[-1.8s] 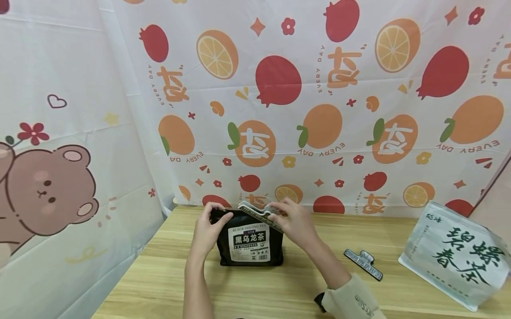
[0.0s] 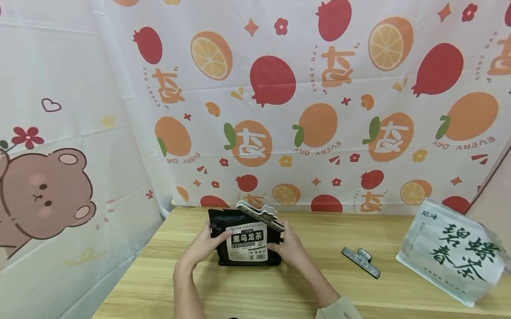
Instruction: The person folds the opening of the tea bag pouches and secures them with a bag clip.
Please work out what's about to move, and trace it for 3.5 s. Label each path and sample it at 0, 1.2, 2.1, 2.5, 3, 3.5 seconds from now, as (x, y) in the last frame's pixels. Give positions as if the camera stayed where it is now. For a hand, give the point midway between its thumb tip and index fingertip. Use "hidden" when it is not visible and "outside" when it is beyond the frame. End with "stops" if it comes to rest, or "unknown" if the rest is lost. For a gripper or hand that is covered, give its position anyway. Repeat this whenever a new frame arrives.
left hand: (209, 220) (209, 213) (201, 214) (199, 227) (239, 243) (292, 248)
right hand: (257, 236) (252, 230) (264, 227) (299, 222) (341, 210) (379, 209)

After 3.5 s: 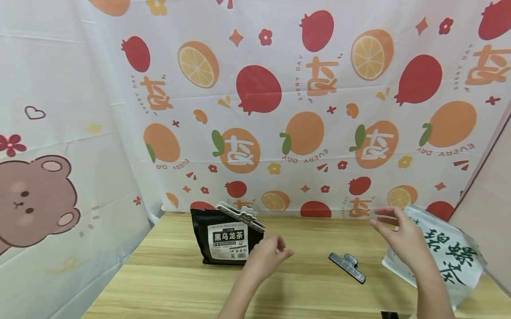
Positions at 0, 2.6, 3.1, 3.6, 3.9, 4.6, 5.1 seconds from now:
pale green tea pouch: (435, 255) (429, 264) (419, 261) (407, 257) (401, 255) (389, 251) (382, 250)
dark gray bag clip: (347, 267) (346, 265) (344, 264) (340, 262) (336, 261) (330, 264) (325, 264)
left hand: (277, 253) (382, 264) (374, 262) (363, 258) (358, 257) (347, 248) (342, 246)
right hand: (361, 214) (437, 265) (427, 262) (415, 260) (408, 258) (395, 254) (387, 252)

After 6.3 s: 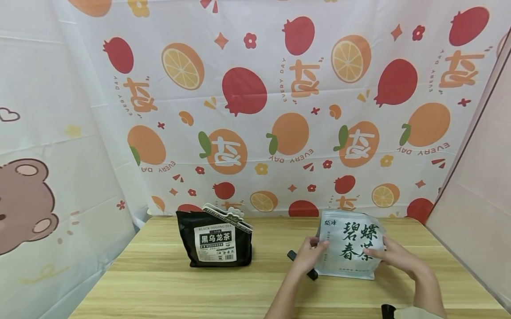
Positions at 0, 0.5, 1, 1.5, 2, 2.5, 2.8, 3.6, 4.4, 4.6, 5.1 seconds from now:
pale green tea pouch: (350, 244) (347, 243) (340, 243) (334, 241) (330, 240) (326, 239) (324, 237) (319, 238) (315, 234) stops
dark gray bag clip: (303, 265) (299, 264) (295, 266) (293, 266) (291, 267) (288, 266) (287, 265) (282, 269) (275, 264) stops
left hand: (311, 241) (308, 240) (300, 240) (295, 239) (291, 238) (288, 237) (285, 235) (280, 235) (277, 231) stops
right hand: (356, 243) (351, 243) (343, 240) (338, 237) (334, 236) (331, 234) (329, 231) (323, 231) stops

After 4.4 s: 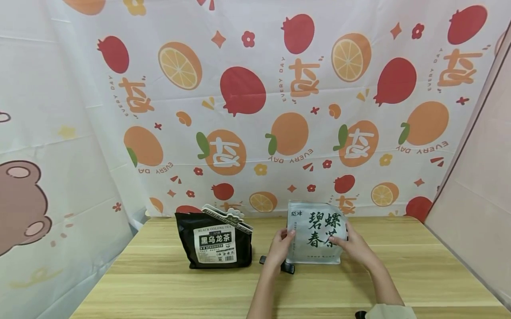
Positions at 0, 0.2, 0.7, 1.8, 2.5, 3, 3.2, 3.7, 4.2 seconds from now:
left hand: (278, 230) (278, 230) (278, 230) (274, 229) (274, 228) (274, 227) (277, 228) (276, 221) (277, 211)
right hand: (321, 227) (321, 227) (321, 227) (319, 228) (331, 210) (325, 213) stops

